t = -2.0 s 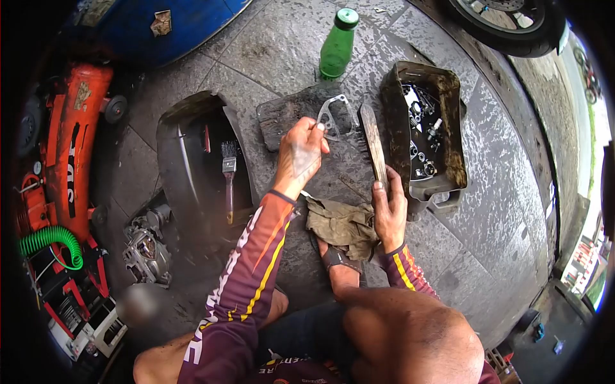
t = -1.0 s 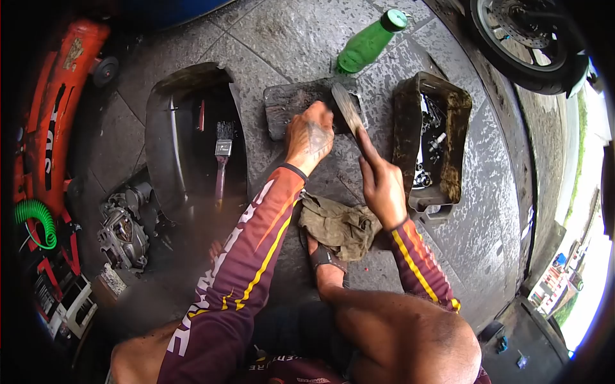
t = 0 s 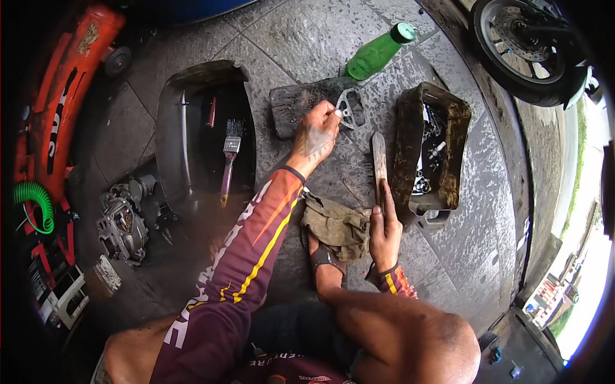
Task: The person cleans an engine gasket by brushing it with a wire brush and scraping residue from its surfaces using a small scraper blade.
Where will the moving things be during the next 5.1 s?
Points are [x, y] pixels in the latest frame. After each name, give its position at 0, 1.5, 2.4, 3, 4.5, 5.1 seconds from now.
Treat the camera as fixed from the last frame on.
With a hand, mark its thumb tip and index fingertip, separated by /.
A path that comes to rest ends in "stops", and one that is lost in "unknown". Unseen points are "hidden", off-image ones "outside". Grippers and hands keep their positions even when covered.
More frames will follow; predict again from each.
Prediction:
metal engine gasket: [350, 108] [329, 121] [329, 133] [339, 146] [301, 120] [299, 113]
wooden-handled wire brush: [381, 173] [274, 171] stops
small scraper blade: hidden hidden [371, 174] [355, 153] [330, 123] [356, 134]
left hand: [341, 112]/[337, 120] [327, 142]/[321, 148] [332, 141]/[334, 151] [341, 150]/[342, 149] [312, 136]/[329, 131] [310, 127]/[321, 103]
right hand: [376, 210]/[385, 183] [359, 199]/[368, 189] [377, 181]/[378, 178] [357, 159]/[360, 155] [342, 133]/[366, 92] [372, 136]/[359, 113]

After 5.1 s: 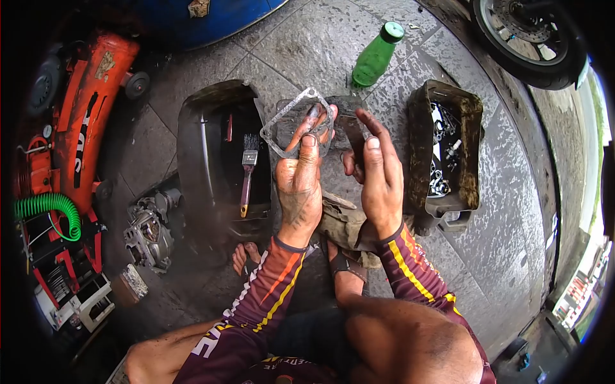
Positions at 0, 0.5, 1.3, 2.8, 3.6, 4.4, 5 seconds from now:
metal engine gasket: [298, 123] [312, 126] [311, 130] [315, 128] [306, 124] [187, 175] hidden
small scraper blade: [357, 137] [380, 135] [339, 134] [331, 152] [320, 150] [208, 144] [250, 158]
left hand: [307, 134]/[319, 111] [321, 137]/[337, 116] [325, 148]/[330, 134] [310, 144]/[347, 121] [295, 137]/[329, 114] [182, 194]/[180, 184] [242, 156]/[227, 122]
right hand: [371, 138]/[359, 117] [391, 142]/[365, 128] [352, 160]/[353, 120] [343, 181]/[341, 142] [336, 177]/[329, 142] [245, 144]/[220, 126] [261, 159]/[259, 148]

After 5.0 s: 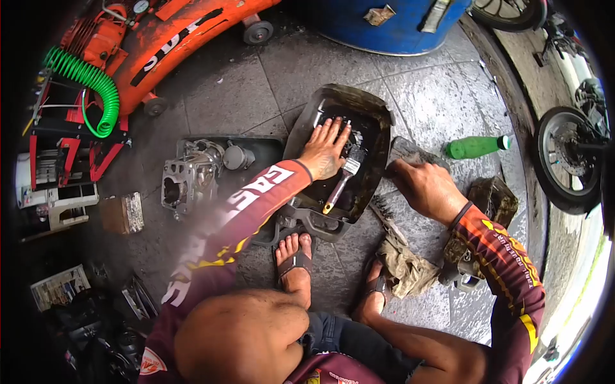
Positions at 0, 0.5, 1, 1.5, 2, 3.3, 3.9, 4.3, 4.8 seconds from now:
metal engine gasket: hidden hidden [336, 146] [332, 139] [321, 145] [320, 154] [313, 160] [312, 163] [312, 155]
small scraper blade: [387, 174] [387, 167] [354, 123] [363, 122] [331, 130] [331, 146] [323, 160] stops
left hand: [342, 159]/[348, 125] [351, 148]/[330, 132] [316, 122]/[334, 149] [311, 129]/[332, 126] [303, 125]/[325, 129] [311, 125]/[325, 142] [308, 131]/[319, 145] [307, 132]/[319, 145] [306, 127]/[319, 139]
right hand: [399, 180]/[398, 171] [398, 176]/[400, 168] [350, 134]/[364, 121] [353, 130]/[354, 139] [338, 134]/[338, 116] [340, 155]/[337, 109] [339, 166]/[330, 124] [339, 167]/[330, 126] [331, 162]/[332, 119]

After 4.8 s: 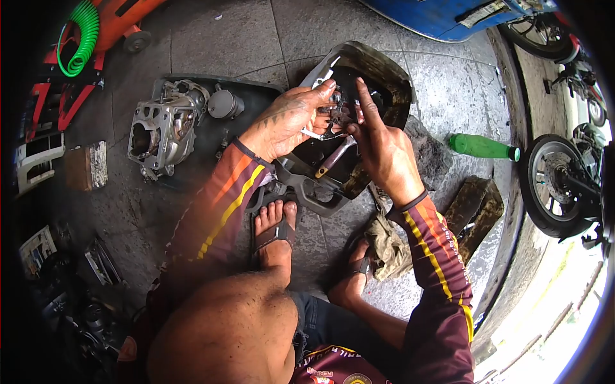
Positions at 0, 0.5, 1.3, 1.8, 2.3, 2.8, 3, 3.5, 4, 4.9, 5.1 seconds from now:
metal engine gasket: [328, 115] [323, 102] [324, 94] [325, 93] [320, 95] [326, 91] [327, 87] [340, 83] [347, 76] [341, 80] [316, 88]
small scraper blade: [344, 119] [352, 125] [343, 108] [326, 116] [336, 110] [330, 111] [329, 110] [358, 92] [356, 98] [375, 89] [377, 90]
left hand: [329, 81]/[338, 98] [321, 72]/[342, 89] [313, 65]/[342, 78] [309, 61]/[343, 72] [306, 62]/[340, 73] [309, 58]/[345, 67] [301, 54]/[341, 56] [325, 65]/[352, 59] [347, 101]/[351, 102] [338, 91]/[337, 90] [326, 80]/[329, 84]
right hand: [351, 128]/[366, 79] [345, 148]/[347, 98] [349, 119]/[356, 117] [330, 126]/[343, 123] [341, 121]/[352, 123] [334, 123]/[343, 122] [333, 119]/[343, 122] [355, 104]/[353, 110] [362, 111]/[383, 81] [375, 102]/[380, 103] [380, 104]/[385, 105]

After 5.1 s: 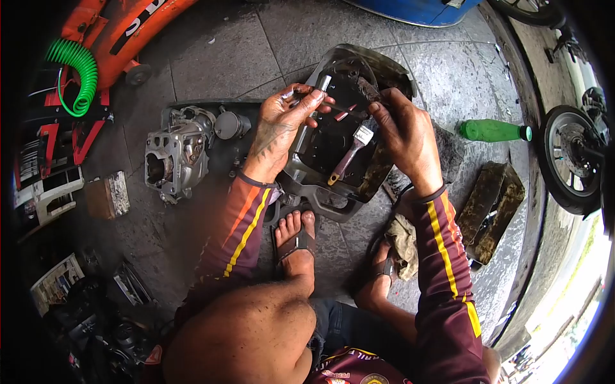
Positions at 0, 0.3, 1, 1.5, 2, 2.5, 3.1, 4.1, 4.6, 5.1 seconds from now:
metal engine gasket: [309, 99] [326, 86] [325, 82] [323, 83] [323, 85] [326, 85] [336, 100] [322, 96] [322, 89] [332, 87]
small scraper blade: [369, 91] [377, 90] [350, 99] [336, 106] [341, 103] [336, 106] [368, 88] [359, 104] [343, 107] [352, 98]
left hand: [316, 90]/[322, 93] [316, 86]/[342, 89] [301, 80]/[330, 68] [303, 84]/[329, 72] [301, 86]/[327, 72] [310, 86]/[339, 69] [319, 91]/[350, 80] [307, 86]/[338, 81] [298, 86]/[328, 69] [310, 91]/[335, 69]
right hand: [374, 105]/[381, 104] [382, 104]/[405, 65] [353, 117]/[386, 71] [345, 120]/[367, 73] [354, 121]/[371, 72] [346, 123]/[363, 74] [369, 103]/[373, 103] [366, 119]/[386, 74] [348, 122]/[379, 82] [355, 110]/[353, 115]

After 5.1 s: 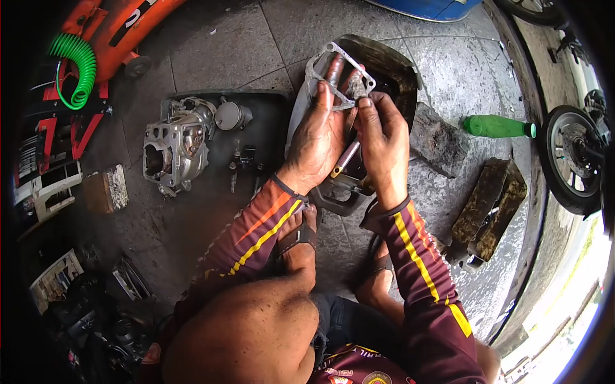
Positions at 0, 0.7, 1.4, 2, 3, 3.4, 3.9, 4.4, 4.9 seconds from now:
metal engine gasket: [339, 76] [332, 78] [331, 78] [325, 79] [325, 80] [323, 75] [325, 76] [342, 82] [338, 84]
small scraper blade: [358, 88] [364, 87] [356, 90] [355, 86] [364, 82] [357, 82] [358, 91] [370, 80] [341, 103]
left hand: [316, 78]/[342, 58] [322, 80]/[349, 74] [321, 77]/[350, 73] [324, 86]/[350, 66] [328, 91]/[357, 66] [323, 86]/[350, 61] [317, 82]/[352, 61] [309, 80]/[367, 70] [312, 78]/[366, 79]
right hand: [362, 100]/[359, 106] [369, 104]/[397, 61] [361, 106]/[388, 62] [359, 101]/[376, 91] [372, 95]/[383, 89] [363, 99]/[377, 90] [362, 105]/[380, 93] [374, 96]/[385, 90] [354, 113]/[367, 102]

